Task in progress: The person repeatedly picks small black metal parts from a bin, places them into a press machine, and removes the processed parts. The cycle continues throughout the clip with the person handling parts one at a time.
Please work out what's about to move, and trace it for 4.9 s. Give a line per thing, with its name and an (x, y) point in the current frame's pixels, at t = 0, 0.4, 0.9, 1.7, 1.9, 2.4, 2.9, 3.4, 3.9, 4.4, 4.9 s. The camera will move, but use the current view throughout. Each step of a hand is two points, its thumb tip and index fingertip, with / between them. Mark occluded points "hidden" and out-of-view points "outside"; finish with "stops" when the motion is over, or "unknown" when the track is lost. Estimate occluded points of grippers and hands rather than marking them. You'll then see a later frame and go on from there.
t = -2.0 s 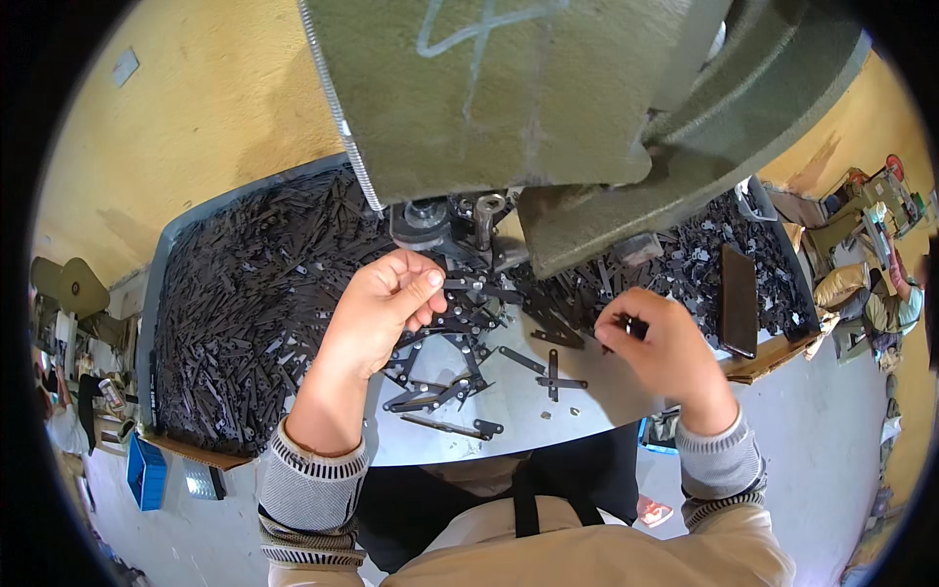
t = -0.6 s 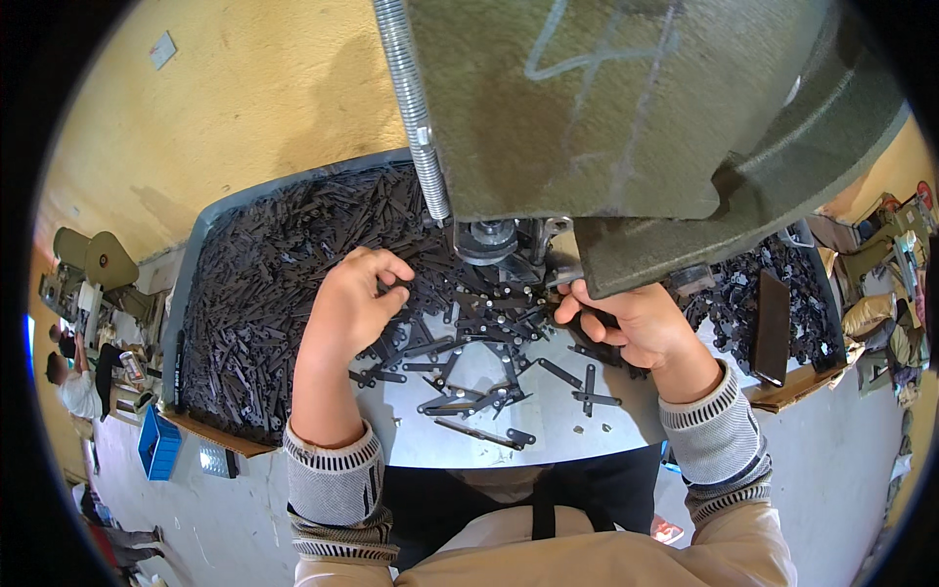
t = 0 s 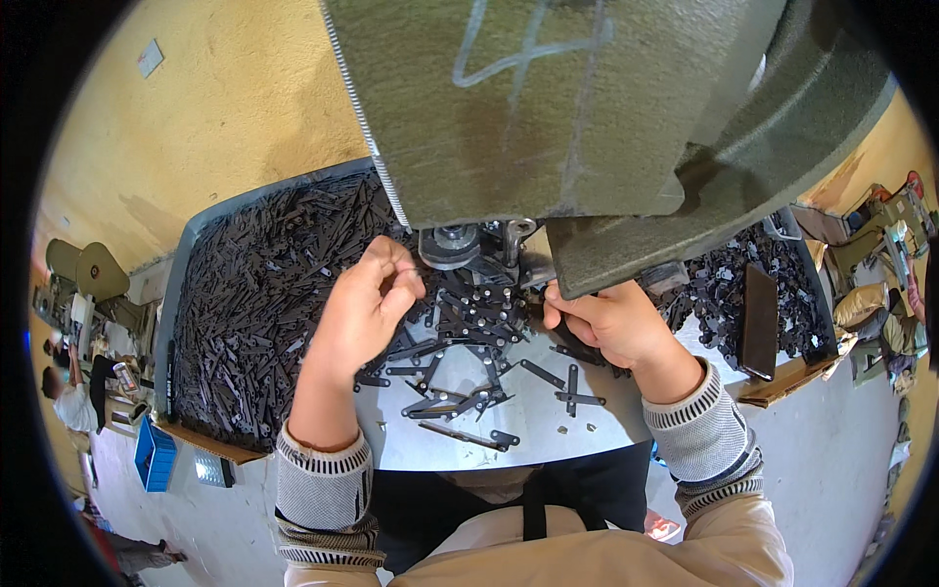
flat black metal strip: (409, 270) (482, 290) (484, 294) (487, 309) (488, 311) (487, 308) (488, 308) (487, 309) (486, 306) (485, 308) (438, 287)
flat black metal strip: (544, 298) (528, 296) (524, 297) (513, 304) (514, 308) (517, 306) (519, 307) (517, 307) (520, 309) (520, 310) (485, 290)
handful of small black metal brackets: hidden hidden hidden hidden (716, 294) (710, 293) (669, 325) (625, 384) stops
left hand: (415, 283)/(412, 284) (488, 295)/(483, 299) (482, 295)/(481, 301) (477, 307)/(476, 309) (476, 308)/(472, 311) (471, 302)/(467, 306) (472, 305)/(468, 307) (470, 304)/(466, 307) (474, 307)/(470, 310) (476, 310)/(473, 311) (406, 264)/(408, 261)
right hand: (551, 294)/(547, 305) (544, 291)/(536, 299) (549, 292)/(544, 301) (526, 310)/(535, 314) (596, 301)/(593, 292) (715, 290)/(717, 270) (672, 327)/(677, 309) (634, 358)/(628, 337) (613, 330)/(609, 317) (567, 276)/(570, 234) (523, 314)/(522, 290)

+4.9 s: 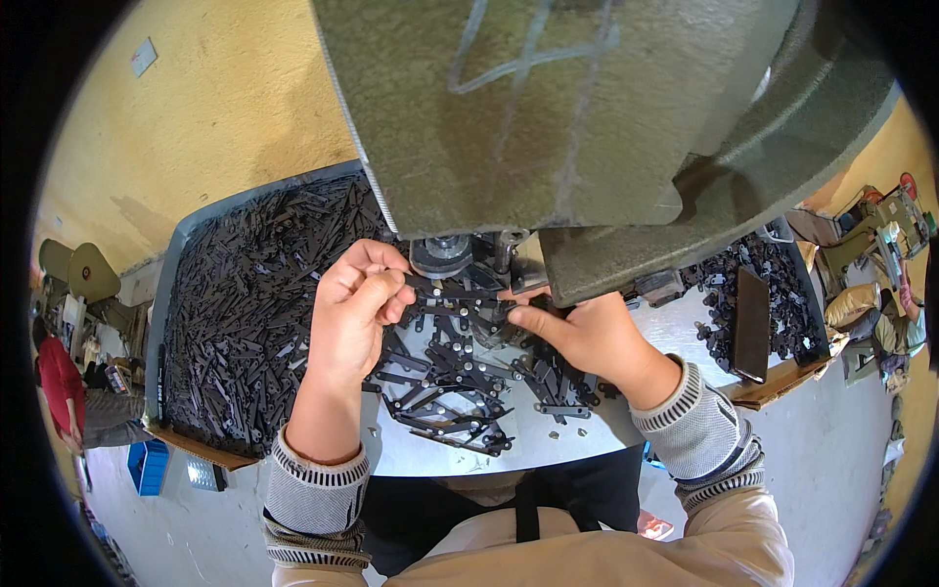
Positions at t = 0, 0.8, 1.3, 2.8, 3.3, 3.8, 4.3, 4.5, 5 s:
flat black metal strip: hidden hidden hidden (445, 284) (480, 296) (472, 312) (473, 309) (474, 308) (460, 279)
flat black metal strip: hidden hidden (536, 294) (523, 300) (510, 301) (495, 305) (508, 316) (510, 315) (494, 293)
left hand: (396, 269)/(398, 266) (372, 279)/(377, 264) (384, 306)/(388, 291) (441, 272)/(446, 300) (487, 304)/(486, 301) (464, 311)/(463, 310) (466, 309)/(464, 309) (468, 309)/(464, 311) (437, 272)/(441, 278)
right hand: (514, 318)/(513, 295) (565, 269)/(555, 271) (548, 293)/(545, 283) (533, 299)/(530, 306) (524, 309)/(521, 305) (505, 309)/(512, 306) (554, 332)/(543, 322) (572, 371)/(550, 355) (539, 326)/(543, 309)

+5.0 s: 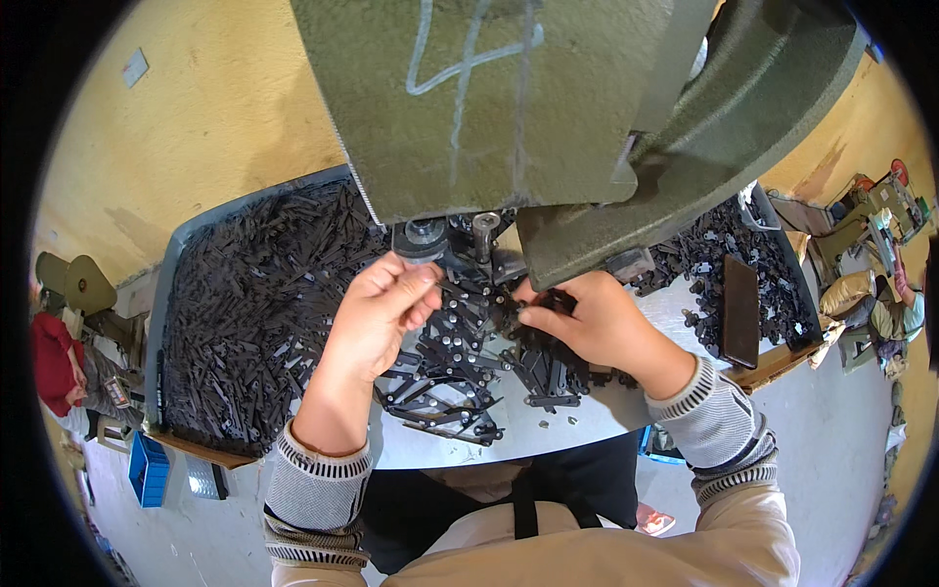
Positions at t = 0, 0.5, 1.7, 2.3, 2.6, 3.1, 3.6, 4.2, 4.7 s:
flat black metal strip: (448, 274) (432, 299) hidden hidden hidden hidden hidden hidden hidden
flat black metal strip: hidden hidden (380, 270) (463, 294) (460, 302) (460, 303) (422, 281) (429, 296) hidden
flat black metal strip: hidden hidden (543, 296) (502, 293) (485, 298) (491, 303) (466, 289) (465, 299) hidden
left hand: (426, 268)/(430, 273) (413, 279)/(414, 275) (386, 277)/(384, 257) (459, 285)/(451, 285) (452, 299)/(448, 300) (451, 300)/(449, 302) (397, 270)/(402, 265) (412, 285)/(416, 276) (371, 299)/(380, 283)
right hand: (525, 317)/(530, 300) (504, 305)/(505, 288) (539, 278)/(538, 291) (519, 301)/(515, 302) (497, 307)/(501, 301) (540, 360)/(532, 351) (504, 299)/(510, 279) (533, 279)/(529, 295) (528, 280)/(523, 286)

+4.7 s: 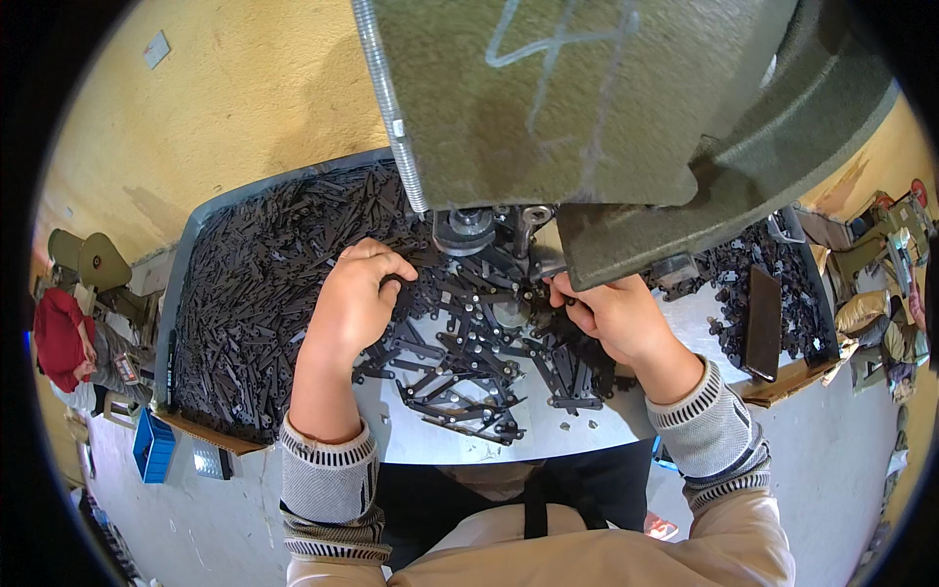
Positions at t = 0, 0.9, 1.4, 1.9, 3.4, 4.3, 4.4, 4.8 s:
flat black metal strip: hidden hidden (407, 290) (501, 293) (492, 289) (458, 295) (458, 295) hidden
flat black metal strip: hidden (540, 286) (541, 287) (533, 289) (537, 294) (496, 298) (496, 298) hidden
left hand: (395, 288)/(405, 273) (410, 291)/(406, 278) (412, 298)/(413, 289) (495, 287)/(490, 295) (472, 284)/(469, 292) (426, 271)/(435, 264) (418, 266)/(426, 258) (416, 302)/(414, 290)
right hand: (559, 279)/(553, 284) (548, 294)/(549, 294) (550, 295)/(551, 297) (548, 293)/(548, 295) (572, 319)/(574, 312) (580, 261)/(573, 248) stops

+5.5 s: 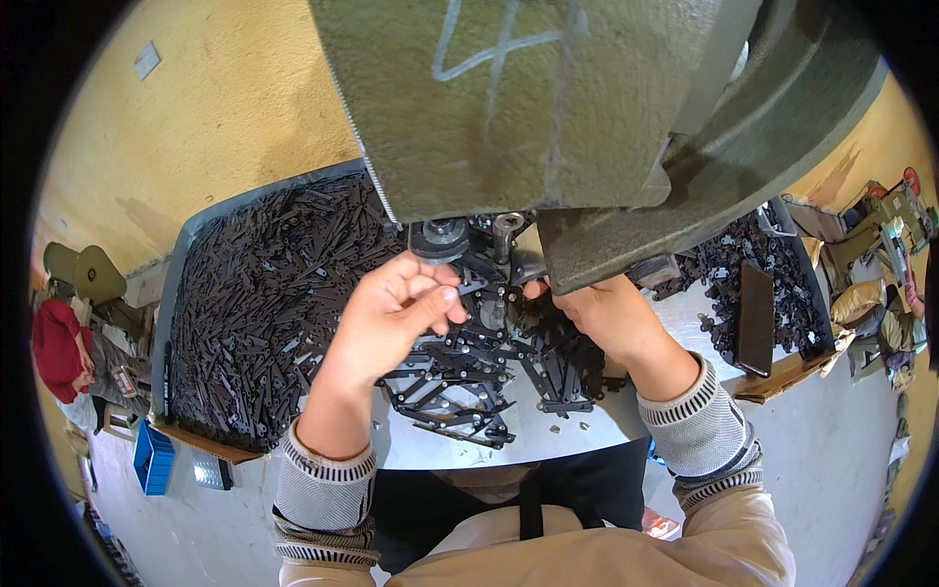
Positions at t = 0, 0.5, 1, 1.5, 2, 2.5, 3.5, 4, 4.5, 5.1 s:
flat black metal strip: (468, 289) (480, 300) (475, 305) (479, 293) (442, 291) hidden hidden hidden hidden hidden
flat black metal strip: (528, 282) (505, 294) (513, 310) (520, 297) (486, 291) hidden hidden hidden hidden hidden
left hand: (451, 286)/(449, 287) (480, 299)/(476, 300) (470, 304)/(467, 308) (461, 285)/(459, 289) (418, 271)/(423, 265) (409, 275)/(409, 270) (408, 285)/(409, 277) (473, 302)/(478, 297) (481, 310)/(484, 311) (466, 308)/(466, 312)
right hand: (545, 270)/(536, 289) (529, 297)/(530, 314) (566, 326)/(569, 319) (585, 350)/(589, 339) (519, 307)/(519, 293) (552, 287)/(544, 292) (545, 280)/(535, 287) (529, 306)/(528, 306) (522, 307)/(524, 306) (599, 349)/(606, 338)

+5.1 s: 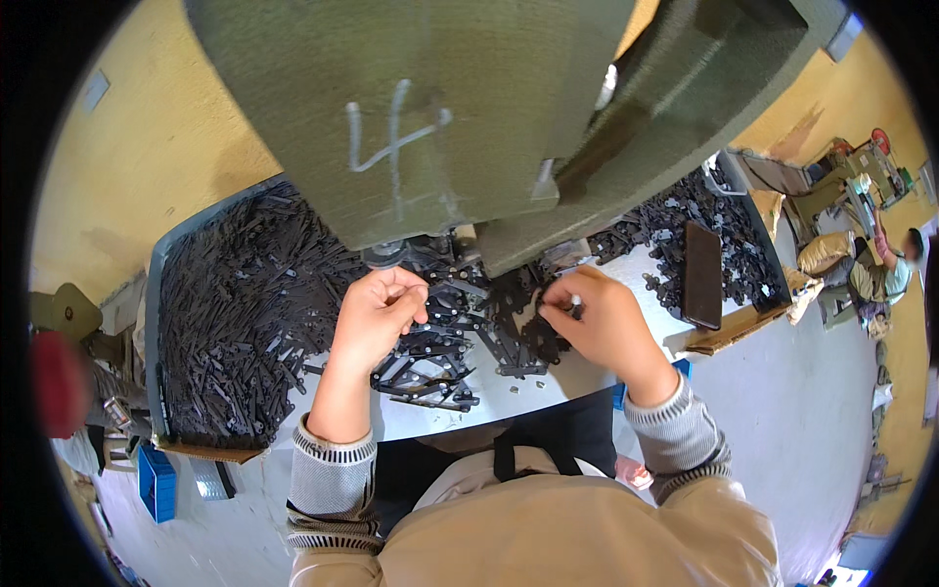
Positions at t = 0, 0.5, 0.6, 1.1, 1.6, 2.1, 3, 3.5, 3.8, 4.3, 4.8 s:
flat black metal strip: (437, 289) (413, 271) (405, 279) (402, 283) hidden hidden hidden hidden hidden hidden hidden
flat black metal strip: (468, 288) (445, 275) (444, 282) hidden hidden hidden hidden hidden hidden hidden hidden
flat black metal strip: hidden hidden hidden hidden hidden (382, 274) (434, 279) (432, 287) (431, 293) (394, 274) (404, 292)
flat black metal strip: hidden hidden hidden hidden hidden (496, 282) (458, 281) (465, 286) (452, 285) (429, 282) (436, 284)
left hand: (423, 289)/(424, 292) (400, 272)/(403, 273) (387, 272)/(389, 269) (391, 278)/(391, 270) (361, 287)/(366, 272) (377, 293)/(376, 286) (436, 287)/(430, 290) (424, 290)/(423, 289) (423, 287)/(424, 288) (378, 269)/(380, 263) (386, 277)/(380, 263)
right hand: (548, 314)/(554, 304) (508, 285)/(513, 272) (483, 281)/(486, 270) (506, 254)/(495, 262) (536, 231)/(520, 229) (494, 267)/(488, 278) (473, 290)/(471, 287) (495, 303)/(501, 292) (549, 354)/(557, 347) (510, 309)/(513, 297) (465, 278)/(469, 260)

